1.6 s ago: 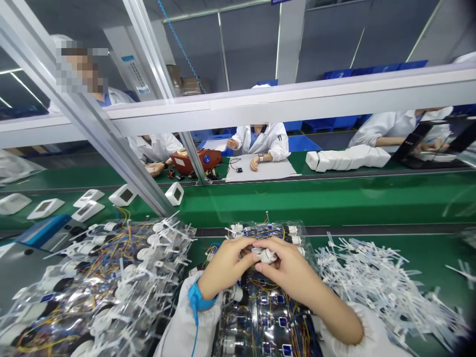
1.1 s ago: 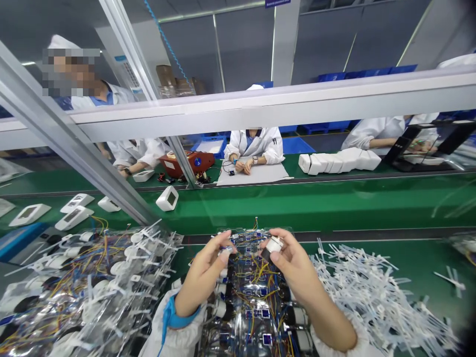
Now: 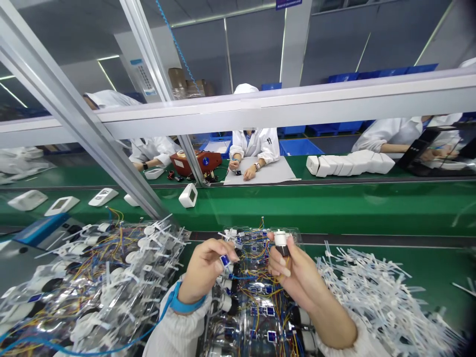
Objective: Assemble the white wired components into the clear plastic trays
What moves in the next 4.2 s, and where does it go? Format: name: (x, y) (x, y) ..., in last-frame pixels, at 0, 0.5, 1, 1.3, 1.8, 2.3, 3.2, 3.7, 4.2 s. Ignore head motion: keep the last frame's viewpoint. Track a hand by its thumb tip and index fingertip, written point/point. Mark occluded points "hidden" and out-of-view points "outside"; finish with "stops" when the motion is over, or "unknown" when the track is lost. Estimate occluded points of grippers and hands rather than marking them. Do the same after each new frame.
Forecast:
white and black wired pump with blue valve: (281, 243) (273, 248) (256, 268) (254, 275) (253, 279) (333, 259) (342, 246) (297, 263) (272, 276)
white branched tube connector: hidden hidden hidden hidden hidden hidden (304, 251) (259, 275) (240, 279)
left hand: (221, 267)/(224, 256) (245, 293)/(253, 286) (250, 283)/(256, 273) (256, 286)/(261, 264) (259, 292)/(266, 265) (249, 276)/(257, 259) (252, 277)/(258, 261) (253, 275)/(262, 270) (256, 295)/(259, 272)
right hand: (288, 235)/(269, 236) (274, 249)/(263, 245) (261, 266)/(252, 275) (264, 265)/(251, 289) (253, 284)/(252, 293) (330, 260)/(330, 261) (346, 261)/(326, 233) (306, 282)/(285, 244) (276, 303)/(258, 274)

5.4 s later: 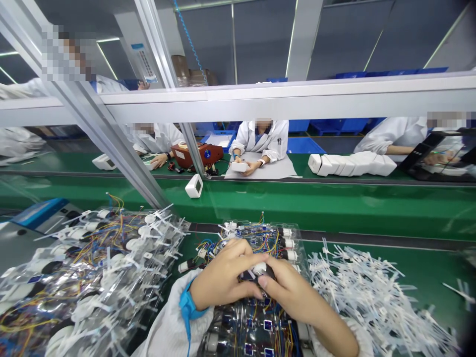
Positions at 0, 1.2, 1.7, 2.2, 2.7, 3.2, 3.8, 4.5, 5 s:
white and black wired pump with blue valve: (260, 270) (267, 266) (264, 265) (264, 266) (265, 264) (267, 266) (266, 265) (268, 260) (257, 262)
white branched tube connector: hidden (251, 256) (251, 254) hidden hidden hidden hidden (249, 248) (235, 239)
left hand: (262, 289)/(269, 257) (252, 259)/(255, 258) (252, 256)/(254, 259) (254, 258)/(255, 262) (254, 258)/(256, 257) (251, 256)/(255, 259) (255, 256)/(257, 258) (246, 249)/(247, 237) (227, 233)/(221, 232)
right hand: (256, 275)/(251, 271) (271, 284)/(261, 257) (264, 283)/(258, 255) (263, 280)/(258, 260) (264, 278)/(259, 258) (266, 282)/(262, 260) (265, 279)/(261, 260) (268, 275)/(265, 254) (258, 274)/(254, 248)

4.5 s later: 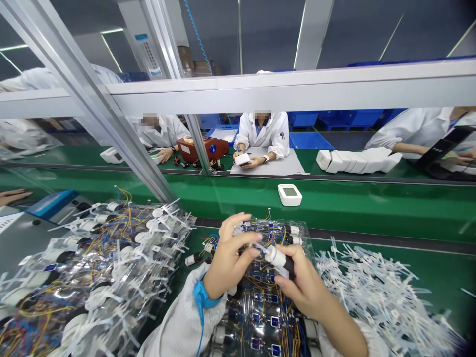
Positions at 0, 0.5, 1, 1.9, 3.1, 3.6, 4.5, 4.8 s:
white and black wired pump with blue valve: (279, 260) (266, 261) (271, 253) (272, 256) (273, 252) (272, 255) stops
white branched tube connector: (258, 247) (244, 236) (249, 238) hidden hidden hidden hidden hidden
left hand: (255, 248)/(257, 236) (236, 230)/(229, 229) (258, 260)/(260, 259) (265, 262)/(267, 266) (265, 263)/(267, 263) (266, 259)/(267, 265) (270, 261)/(270, 265) (267, 265)/(268, 265)
right hand: (279, 275)/(275, 252) (267, 272)/(263, 247) (272, 269)/(266, 242) (270, 267)/(264, 244) stops

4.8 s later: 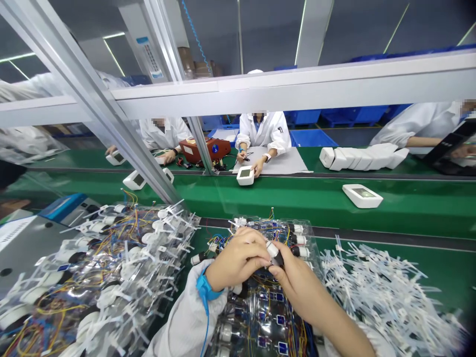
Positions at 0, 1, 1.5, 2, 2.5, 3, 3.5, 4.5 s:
white and black wired pump with blue valve: (274, 253) (229, 301) (231, 303) (227, 304) (230, 305) (231, 306) (232, 306) (234, 308)
left hand: (272, 263)/(272, 263) (217, 251)/(223, 248) (224, 258)/(231, 253) (230, 259)/(237, 251) (233, 260)/(239, 251) (237, 263)/(243, 254) (234, 260)/(240, 250) (225, 349)/(228, 320)
right hand: (273, 262)/(268, 245) (227, 326)/(221, 292) (235, 323)/(230, 294) (222, 320)/(219, 295) (234, 326)/(231, 296) (230, 328)/(232, 310) (237, 321)/(240, 311) (240, 322)/(242, 312)

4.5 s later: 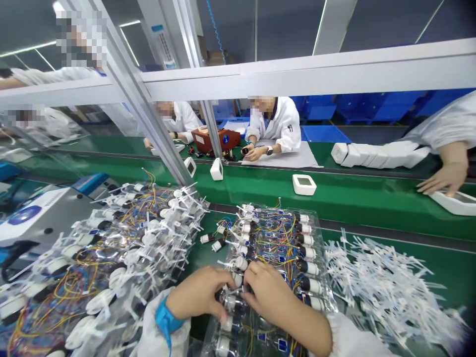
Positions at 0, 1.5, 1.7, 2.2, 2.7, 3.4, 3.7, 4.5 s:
white and black wired pump with blue valve: (207, 238) hidden hidden hidden (226, 201) (206, 221) (206, 221) (211, 222)
thin red wire: hidden hidden hidden hidden (206, 192) (208, 187) (197, 185) (211, 202)
left hand: (231, 313)/(233, 291) (215, 246)/(217, 233) (213, 238)/(215, 229) (220, 217)/(223, 217) (191, 188)/(188, 183) (193, 186)/(189, 182) (175, 184)/(171, 182) (185, 193)/(183, 188)
right hand: (244, 294)/(246, 286) (326, 255)/(332, 266) unknown

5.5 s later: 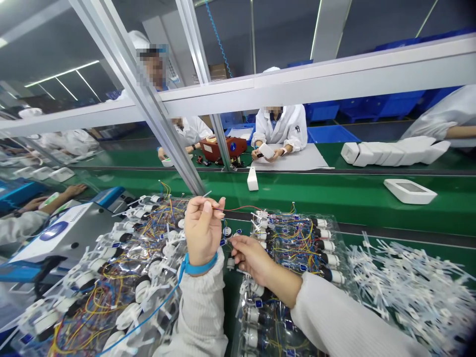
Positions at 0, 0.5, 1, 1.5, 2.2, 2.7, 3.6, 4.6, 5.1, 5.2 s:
white and black wired pump with blue valve: (227, 235) (239, 226) (274, 228) (287, 239) (323, 232) (303, 255) (335, 242) (351, 244) (369, 241) (372, 239)
left hand: (211, 203)/(206, 202) (223, 226)/(219, 223) (264, 234)/(266, 228) (277, 243)/(274, 236) (285, 248)/(285, 244) (304, 257)/(306, 251) (293, 258)/(297, 232) (285, 248)/(287, 245) stops
right hand: (229, 241)/(233, 241) (248, 219)/(236, 233) (267, 220)/(266, 225) unknown

